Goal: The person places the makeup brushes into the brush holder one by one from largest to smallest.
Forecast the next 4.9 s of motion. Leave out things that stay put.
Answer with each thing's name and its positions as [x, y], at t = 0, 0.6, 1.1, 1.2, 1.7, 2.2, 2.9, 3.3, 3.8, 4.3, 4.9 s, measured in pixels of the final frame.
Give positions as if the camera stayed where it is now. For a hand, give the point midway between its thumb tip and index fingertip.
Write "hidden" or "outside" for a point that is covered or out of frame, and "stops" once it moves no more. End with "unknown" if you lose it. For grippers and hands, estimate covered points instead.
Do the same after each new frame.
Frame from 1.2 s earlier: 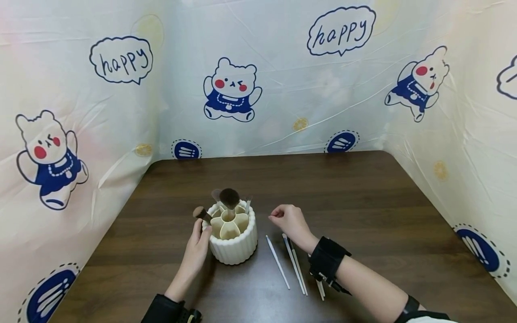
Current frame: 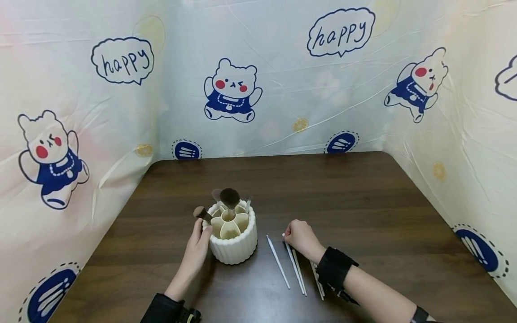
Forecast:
lavender brush with rounded head: [294, 264] [294, 263] [293, 262] [293, 262] [293, 263] [287, 245] [267, 187] [259, 185] [252, 190] [249, 197] [247, 205]
right hand: [284, 238] [277, 243] [277, 242] [276, 242] [274, 241] [270, 224] [266, 169] [259, 167] [249, 176] [242, 192] [238, 207]

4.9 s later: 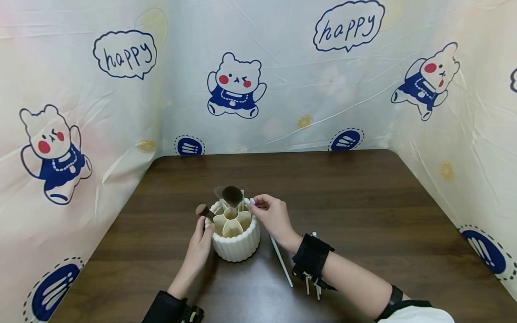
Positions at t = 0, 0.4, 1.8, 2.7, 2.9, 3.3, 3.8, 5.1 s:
lavender brush with rounded head: [251, 205] [251, 204] [237, 188] stops
right hand: [241, 205] [242, 206] [249, 226] [245, 234] [246, 231] [247, 229] [244, 234] [244, 233]

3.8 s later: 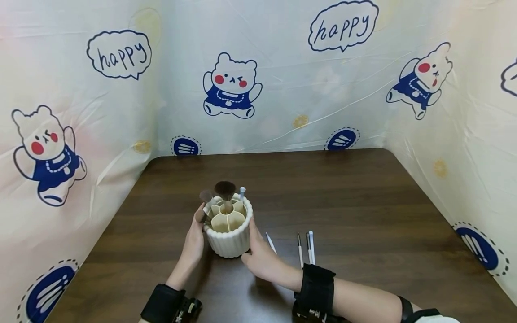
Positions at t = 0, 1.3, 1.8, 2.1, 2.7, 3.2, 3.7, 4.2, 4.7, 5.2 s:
lavender brush with small flat head: [312, 249] [312, 249] [312, 249] [312, 249] [312, 249] [313, 260] [313, 260] [314, 258] [314, 241] [308, 214]
right hand: [241, 234] [240, 233] [243, 230] [250, 226] [294, 223] [308, 238] [306, 241] [305, 238] [306, 221] [304, 192]

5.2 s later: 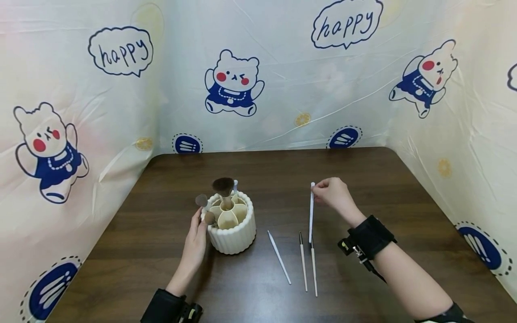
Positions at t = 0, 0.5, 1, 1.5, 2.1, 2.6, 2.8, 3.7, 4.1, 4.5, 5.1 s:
lavender brush with small flat head: [311, 213] [289, 191] [262, 179] [249, 184] [245, 194] stops
right hand: [306, 190] [283, 170] [260, 161] [245, 172] [238, 189] [237, 194] [237, 194] [250, 197] [276, 203] [295, 216] [305, 237]

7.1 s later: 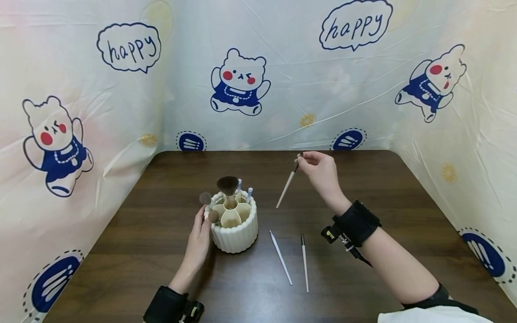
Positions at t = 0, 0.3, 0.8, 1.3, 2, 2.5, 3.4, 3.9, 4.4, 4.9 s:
cream brush with dark tip: [288, 182] [274, 176] [259, 188] [252, 197] [252, 199] [249, 192] stops
right hand: [291, 158] [277, 157] [256, 176] [245, 195] [246, 201] [249, 223] [256, 212] [251, 215] [259, 210] [267, 213]

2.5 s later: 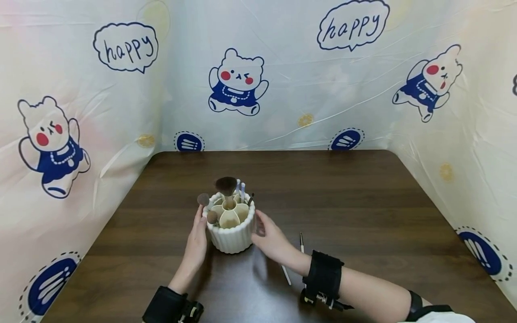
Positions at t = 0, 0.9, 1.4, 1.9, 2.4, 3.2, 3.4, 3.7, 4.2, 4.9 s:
thin lavender fine-tipped brush: [286, 274] [286, 274] [286, 274] [286, 274] [286, 274] [279, 258] [279, 258] [278, 257] [280, 255] [283, 251]
right hand: [247, 223] [255, 212] [249, 215] [257, 210] [265, 213] [264, 239] [263, 241] [263, 244] [266, 244] [267, 237]

